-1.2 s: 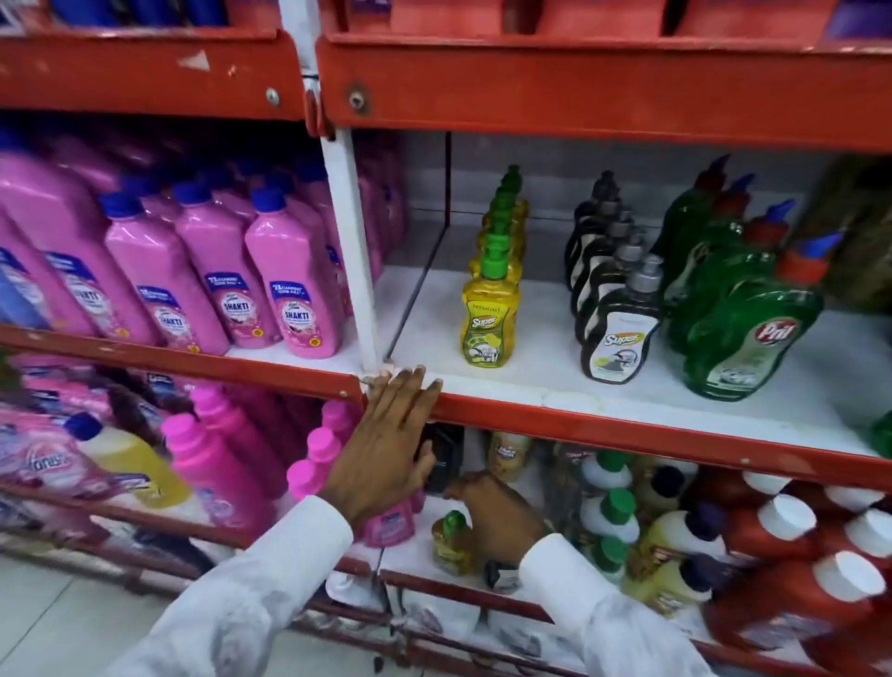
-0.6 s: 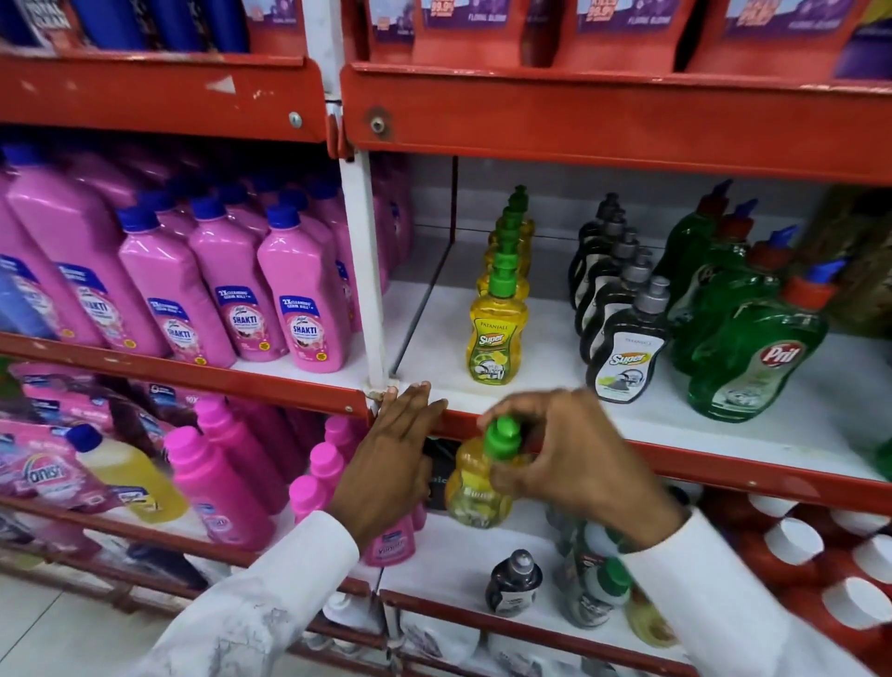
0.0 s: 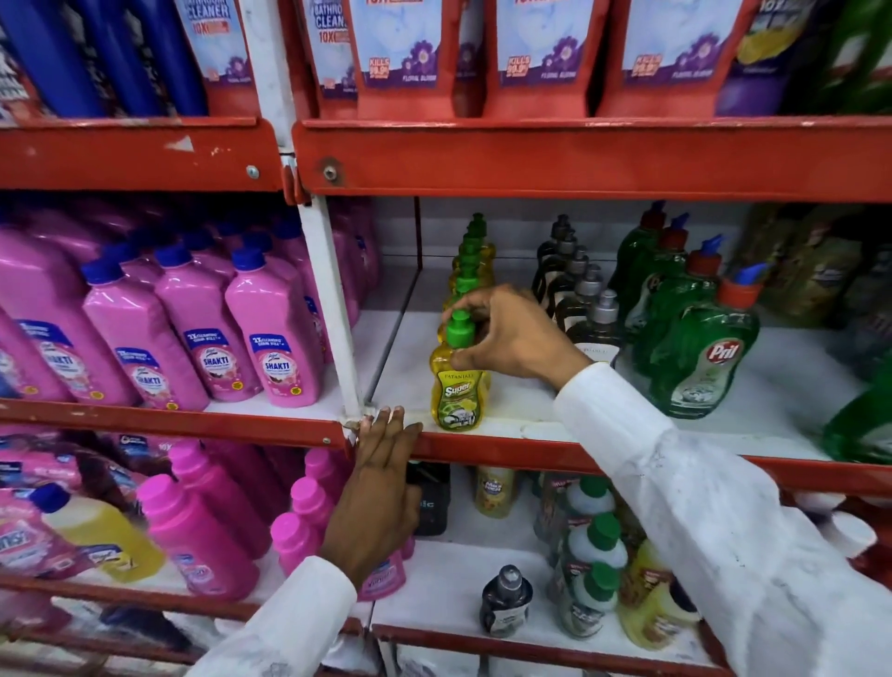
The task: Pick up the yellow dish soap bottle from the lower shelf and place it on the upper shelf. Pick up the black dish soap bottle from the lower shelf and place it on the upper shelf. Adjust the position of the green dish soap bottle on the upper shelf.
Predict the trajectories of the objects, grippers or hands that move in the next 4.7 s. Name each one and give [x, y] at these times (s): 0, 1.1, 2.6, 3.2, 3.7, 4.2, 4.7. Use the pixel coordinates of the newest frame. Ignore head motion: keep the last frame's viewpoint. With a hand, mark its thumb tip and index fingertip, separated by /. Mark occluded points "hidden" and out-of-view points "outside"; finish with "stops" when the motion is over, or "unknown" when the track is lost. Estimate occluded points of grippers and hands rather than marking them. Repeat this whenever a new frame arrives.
black dish soap bottle with grey cap: [506, 602] [505, 604] [600, 387] stops
green Pril dish soap bottle: [864, 424] [864, 424] [864, 424] outside [823, 386] [779, 385] [750, 384]
left hand: [409, 484]/[417, 417] [500, 487]/[516, 428] [610, 505]/[619, 454] [644, 500]/[635, 470] [640, 502]/[638, 494] [711, 429]/[691, 398] [695, 427]/[679, 402]
right hand: [447, 366]/[444, 323] [506, 600]/[496, 576] [740, 443]/[752, 406] [863, 391]/outside [698, 388]/[770, 365] [742, 438]/[753, 384] [736, 440]/[739, 406]

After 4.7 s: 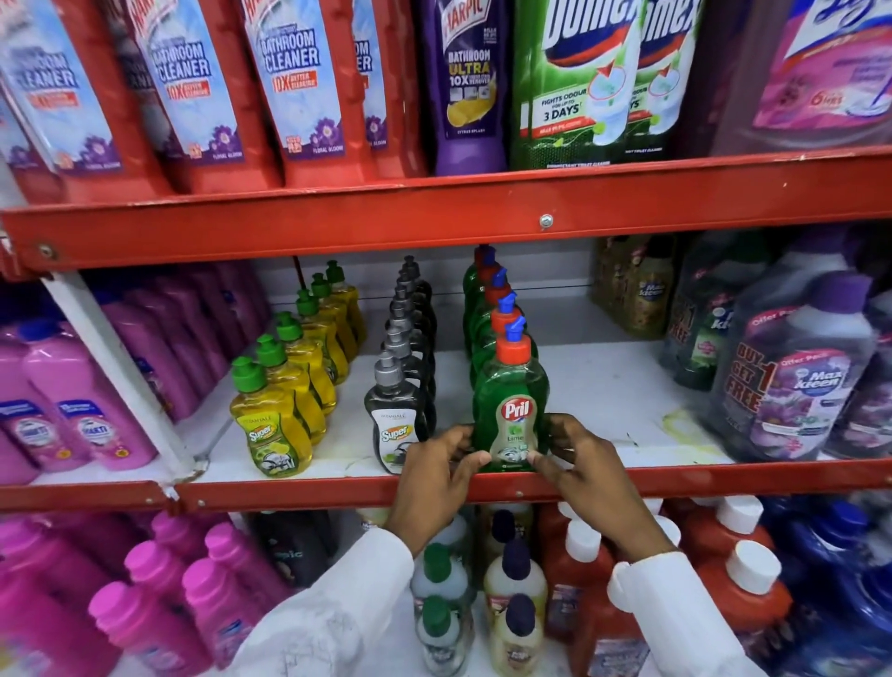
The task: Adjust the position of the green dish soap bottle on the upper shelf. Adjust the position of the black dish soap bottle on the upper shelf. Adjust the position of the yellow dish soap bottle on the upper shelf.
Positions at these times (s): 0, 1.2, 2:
left hand: [486, 450]/[480, 427] [388, 460]/[386, 427] [258, 457]/[246, 422]
right hand: [528, 458]/[536, 425] [421, 450]/[427, 419] [290, 459]/[293, 425]

